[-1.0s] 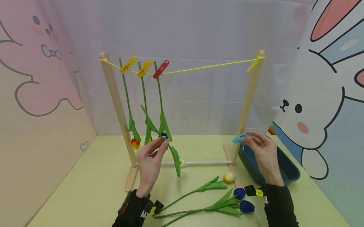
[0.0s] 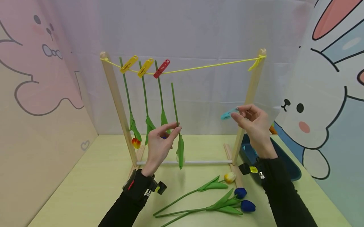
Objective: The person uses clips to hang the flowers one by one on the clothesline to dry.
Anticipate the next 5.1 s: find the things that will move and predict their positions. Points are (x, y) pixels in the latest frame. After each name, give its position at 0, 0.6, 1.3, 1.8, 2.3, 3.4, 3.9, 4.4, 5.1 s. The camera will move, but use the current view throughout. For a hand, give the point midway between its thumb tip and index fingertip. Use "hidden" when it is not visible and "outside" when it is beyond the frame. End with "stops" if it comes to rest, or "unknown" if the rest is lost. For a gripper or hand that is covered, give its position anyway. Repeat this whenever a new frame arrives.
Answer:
white tulip: (179, 127) (180, 120) (180, 112) (180, 108) stops
light blue clothespin: (229, 114) (217, 96) (203, 77) (194, 61) (186, 64) (181, 69) stops
left hand: (179, 127) (179, 121) (180, 110) (178, 108) (180, 105) (179, 105) (180, 105) (175, 103) (191, 152)
right hand: (234, 112) (222, 93) (208, 71) (200, 56) (191, 56) (184, 61) (183, 61) (192, 70) (232, 108)

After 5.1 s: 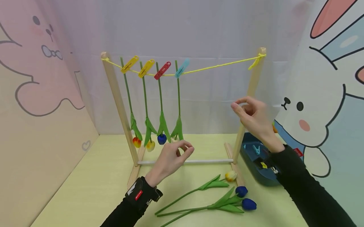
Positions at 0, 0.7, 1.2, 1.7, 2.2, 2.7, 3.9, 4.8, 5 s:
left hand: (192, 150) (190, 185) (189, 195) stops
right hand: (232, 107) (256, 142) (257, 153) (248, 149) (248, 150) (248, 151) (250, 153) (251, 156) (251, 151)

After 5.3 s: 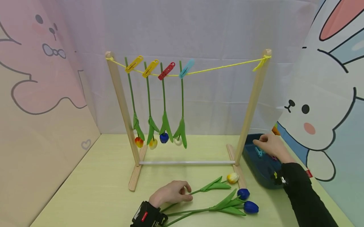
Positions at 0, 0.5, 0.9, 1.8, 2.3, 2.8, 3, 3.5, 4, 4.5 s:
yellow and white tulip: (200, 190) (200, 190) (200, 190) (199, 189) (196, 184) (189, 175) (189, 170) (192, 167) (195, 162) (190, 160)
left hand: (191, 197) (190, 198) (189, 198) (187, 195) (183, 190) (180, 180) (180, 177) (181, 170) (181, 166) (176, 160)

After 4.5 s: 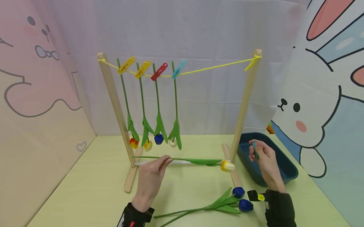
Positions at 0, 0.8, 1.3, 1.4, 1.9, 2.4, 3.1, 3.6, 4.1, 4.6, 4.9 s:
yellow and white tulip: (184, 160) (179, 159) (184, 144) (187, 139) (192, 114) (192, 108) stops
teal clothespin: (255, 150) (254, 148) (247, 130) (244, 122) (224, 82) (205, 65) (194, 69) stops
left hand: (171, 160) (169, 156) (180, 142) (185, 137) (192, 112) (192, 103) (193, 100) (193, 109) (190, 182) (188, 193) (188, 193)
right hand: (252, 143) (251, 140) (247, 125) (244, 117) (227, 77) (210, 54) (198, 57) (204, 70) (253, 133) (256, 149) (253, 149)

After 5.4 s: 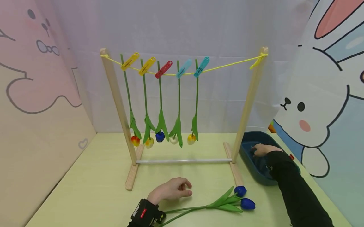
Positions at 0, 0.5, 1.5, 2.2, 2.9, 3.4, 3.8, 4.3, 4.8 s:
blue tulip: (206, 206) (206, 206) (206, 206) (204, 199) (193, 179) (192, 180) (190, 175) (190, 171) (190, 165)
left hand: (191, 192) (191, 192) (191, 209) (188, 201) (181, 183) (183, 182) (182, 177) (179, 174) (180, 167)
right hand: (252, 153) (253, 149) (247, 145) (250, 146) stops

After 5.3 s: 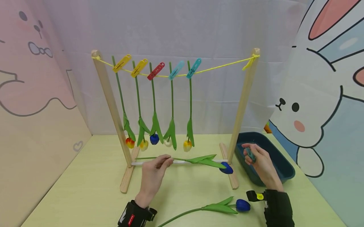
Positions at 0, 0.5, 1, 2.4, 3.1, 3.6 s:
blue tulip: (184, 160) (179, 157) (176, 160) (198, 127) (206, 111) hidden
light blue clothespin: (250, 154) (250, 154) (250, 155) (250, 112) (231, 73) hidden
left hand: (172, 160) (167, 155) (161, 155) (197, 126) (206, 108) unknown
right hand: (245, 146) (245, 145) (243, 147) (245, 105) (233, 65) unknown

